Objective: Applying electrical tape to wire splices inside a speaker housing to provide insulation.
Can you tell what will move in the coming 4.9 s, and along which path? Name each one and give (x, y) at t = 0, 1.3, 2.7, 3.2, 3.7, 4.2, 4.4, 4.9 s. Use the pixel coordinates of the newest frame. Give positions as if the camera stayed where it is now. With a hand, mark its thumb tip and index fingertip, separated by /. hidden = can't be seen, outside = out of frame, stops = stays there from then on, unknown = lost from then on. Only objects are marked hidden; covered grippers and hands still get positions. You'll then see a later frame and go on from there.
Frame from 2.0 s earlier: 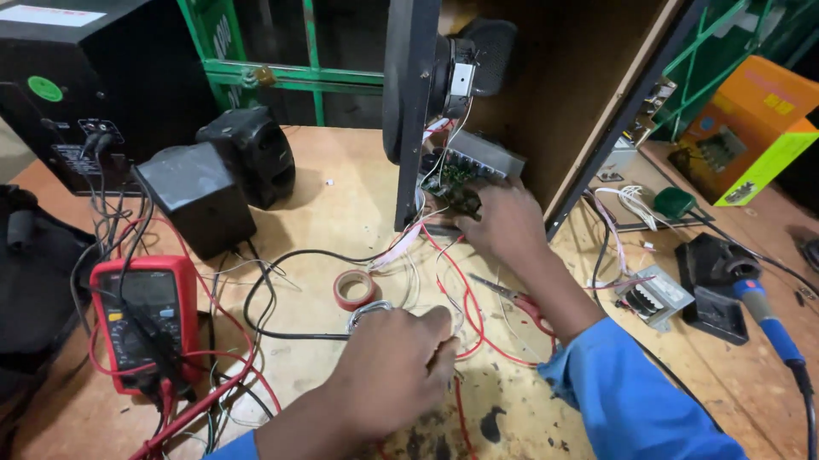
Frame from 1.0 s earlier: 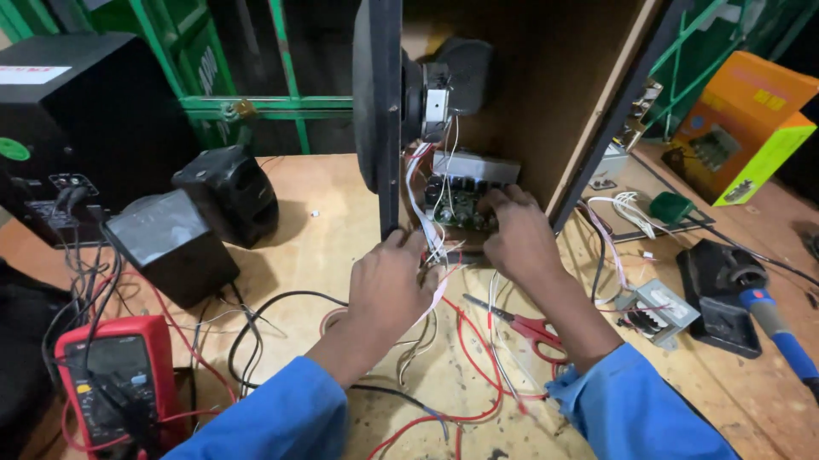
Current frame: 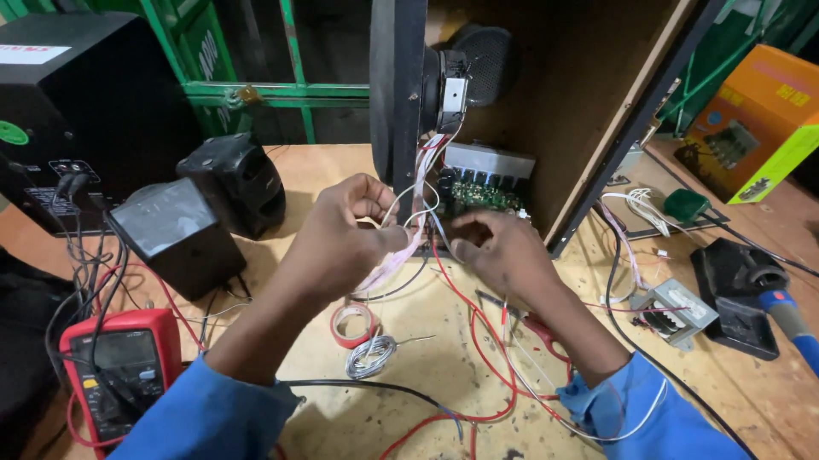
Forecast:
white and pink ribbon cable bundle: (399, 253) (419, 211) (391, 218) (393, 225) (399, 248) (416, 224) (414, 225) (409, 221)
left hand: (405, 240)/(395, 214) (371, 253)/(377, 262) (333, 227)/(331, 240) (341, 226)/(346, 243) (343, 257)/(344, 258) (406, 252)/(385, 262) (397, 260)/(393, 265) (381, 251)/(379, 256)
right hand: (455, 251)/(456, 230) (515, 189)/(512, 189) (461, 257)/(464, 244) (454, 267)/(462, 248) (450, 235)/(447, 242) (391, 299)/(394, 304) (415, 267)/(406, 276) (429, 269)/(438, 276)

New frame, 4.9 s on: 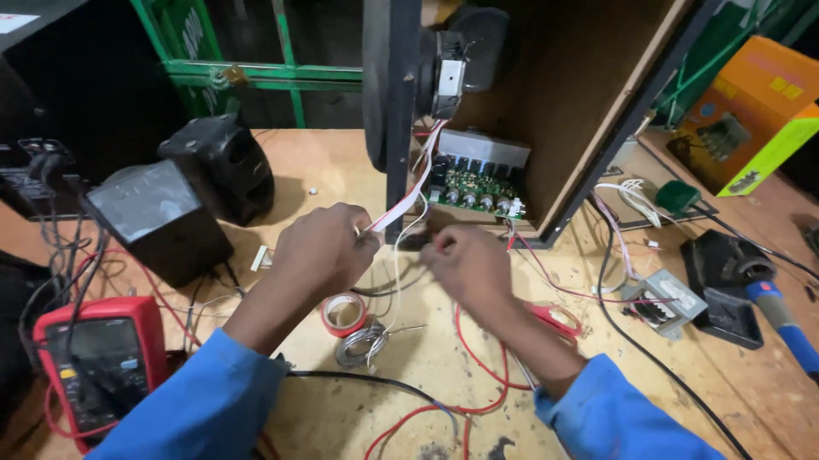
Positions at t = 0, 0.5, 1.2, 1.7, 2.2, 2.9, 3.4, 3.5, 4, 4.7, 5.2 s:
roll of red electrical tape: (343, 314) (343, 314) (343, 314) (343, 314) (343, 314) (343, 314) (289, 318) stops
coil of silver solder wire: (361, 345) (361, 345) (361, 345) (361, 345) (361, 345) (361, 345) (277, 371) (274, 372) (316, 376) (621, 270) (721, 310)
white and pink ribbon cable bundle: (401, 208) (395, 211) (422, 234) stops
red and black wire pair: (461, 313) (492, 279) (476, 262) (447, 264) (426, 285) (364, 269) (322, 278) (321, 282) (353, 317) (471, 327) (460, 329)
left hand: (371, 238)/(369, 244) (357, 235)/(354, 235) (416, 271)/(407, 282) (421, 285)/(430, 291) (412, 246)/(394, 277) (387, 244)/(394, 246) (365, 245)/(385, 240) (375, 242)/(385, 241) (398, 277)/(404, 282) (484, 330)/(464, 270) (475, 331)/(465, 289)
right hand: (420, 258)/(429, 265) (454, 227)/(456, 225) (455, 212)/(445, 228) (447, 239)/(432, 269) (424, 287)/(421, 313) (411, 334)/(397, 303) (356, 367)/(325, 328) (324, 379)/(297, 355) (337, 368)/(354, 364) (609, 274)/(617, 299) (724, 313)/(736, 314)

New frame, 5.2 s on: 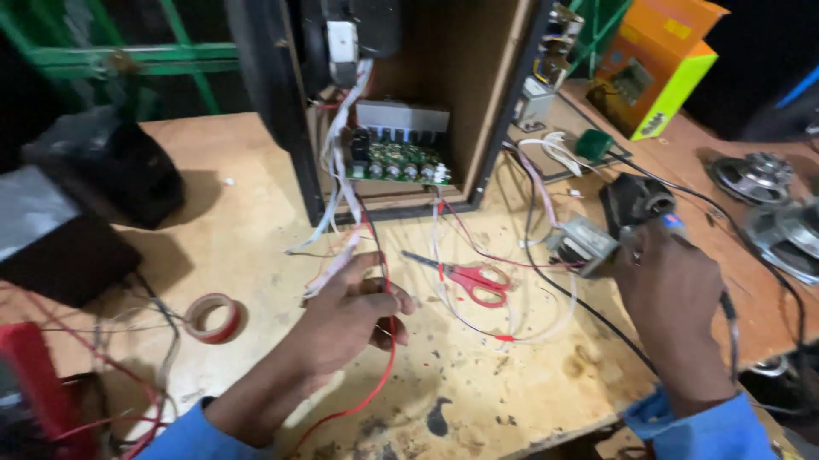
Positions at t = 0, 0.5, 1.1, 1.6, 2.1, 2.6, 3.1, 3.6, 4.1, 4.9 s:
green amplifier circuit board with heatsink: (402, 146) (402, 146) (385, 125) (382, 128) (380, 149) (375, 173) (379, 179) stops
red-handled scissors: (463, 277) (463, 277) (463, 277) (463, 277) (463, 277) (463, 277) (455, 303) (491, 256) (510, 212) (404, 245)
red and black wire pair: (388, 300) (366, 275) (385, 269) (452, 291) (401, 308) (339, 342) (328, 336) (350, 336) (360, 353) (353, 362)
left hand: (399, 300)/(391, 260) (381, 287)/(365, 280) (390, 291)/(395, 260) (467, 336)/(452, 328) (345, 186)/(358, 207) (340, 234)/(357, 238) (335, 230)/(352, 226) (334, 250)/(350, 244) (341, 242)/(350, 247) (345, 251)/(348, 251)
right hand: (633, 247)/(643, 247) (443, 195)/(440, 176) (432, 167)/(406, 146) (383, 203)/(408, 211) (346, 210)/(347, 200) (374, 246)/(365, 235) (449, 280)/(466, 255) (501, 202)/(487, 216) (519, 148)/(508, 159) (397, 154)/(384, 161)

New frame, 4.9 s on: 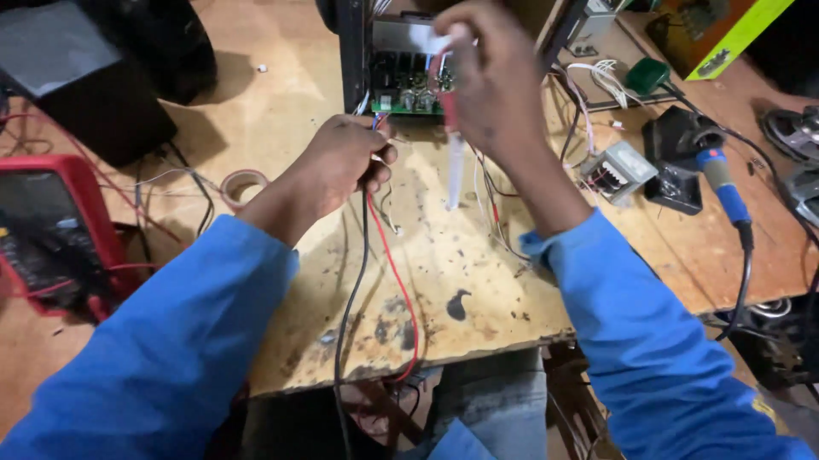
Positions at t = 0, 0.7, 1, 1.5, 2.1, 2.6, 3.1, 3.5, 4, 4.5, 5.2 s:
green amplifier circuit board with heatsink: (416, 77) (389, 97) (394, 92) (422, 56) (419, 55) (421, 53) (413, 54) stops
roll of red electrical tape: (244, 190) (244, 190) (244, 190) (244, 190) (244, 190) (244, 190) (244, 190) (259, 164) (349, 137) (347, 133) (330, 124)
red-handled scissors: (452, 121) (444, 143) (453, 140) (441, 168) (454, 163) (418, 163) (431, 182) (420, 171) stops
red and black wire pair: (376, 253) (386, 266) (387, 262) (376, 262) (388, 227) (381, 223) (374, 248) stops
left hand: (378, 145)/(382, 142) (383, 146)/(391, 151) (388, 136)/(395, 148) (378, 160)/(400, 158) (383, 263)/(405, 280) (384, 249)/(404, 252) (283, 212)/(277, 183) (261, 199)/(259, 178) (348, 131)/(351, 149) (341, 134)/(353, 144) (334, 141)/(337, 141)
right hand: (456, 23)/(437, 37) (404, 86)/(404, 78) (420, 77)/(412, 103) (389, 111)/(385, 107) (395, 105)/(400, 116) (382, 103)/(386, 96) (396, 139)/(395, 134) (387, 130)/(393, 129) (368, 143)/(354, 114) (365, 145)/(355, 111) (352, 129)/(341, 110)

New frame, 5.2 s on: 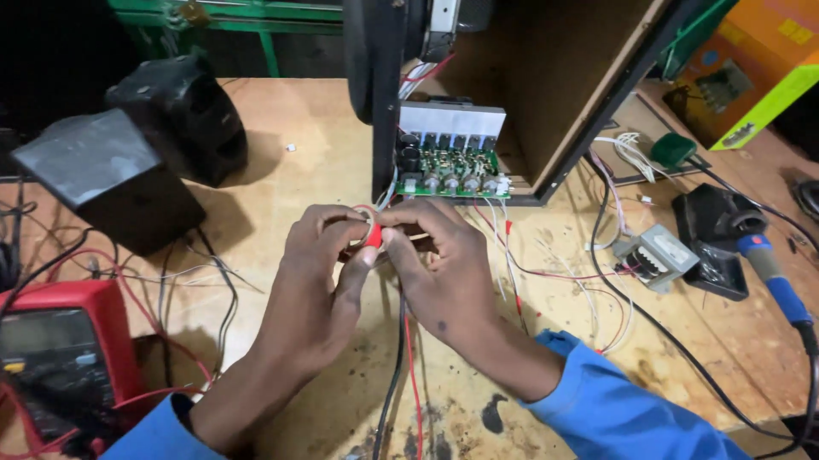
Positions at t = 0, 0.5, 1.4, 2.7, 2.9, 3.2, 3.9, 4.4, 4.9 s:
left hand: (369, 243)/(372, 243) (367, 249)/(374, 236) (373, 262)/(386, 247) (382, 257)/(392, 252) (387, 258)/(388, 251) (389, 261)/(390, 255) (384, 257)/(388, 255) (380, 258)/(387, 256) (379, 256)/(381, 250)
right hand: (387, 231)/(377, 213) (385, 233)/(382, 235) (508, 213)/(540, 243) (392, 250)/(392, 230) (393, 251)/(404, 239) (396, 252)/(414, 230) (396, 247)/(413, 228) (400, 249)/(419, 233) (397, 248)/(403, 218)

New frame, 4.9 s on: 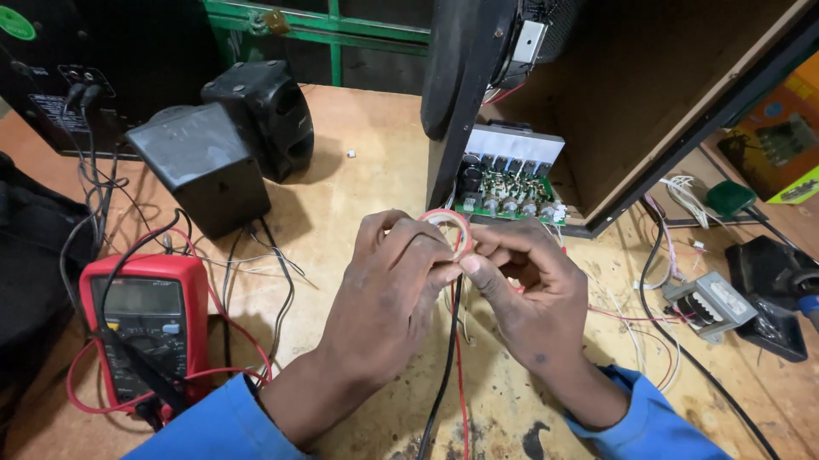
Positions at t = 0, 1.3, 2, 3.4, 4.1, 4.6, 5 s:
roll of red electrical tape: (445, 234) (446, 248) (455, 277) (379, 258) (381, 251) (413, 243) (417, 240)
red-handled scissors: (514, 285) (514, 285) (514, 285) (518, 267) (552, 250) (482, 276) (483, 268)
left hand: (453, 268)/(450, 263) (451, 262)/(432, 268) (473, 301)/(457, 278) (372, 226)/(410, 231) (382, 232)/(422, 206) (411, 258)/(457, 219) (418, 255)/(459, 214)
right hand: (466, 263)/(475, 234) (479, 264)/(483, 280) (525, 241)/(522, 254) (544, 265)/(543, 263) (579, 267)/(564, 228) (511, 303)/(483, 271) (516, 288)/(480, 258)

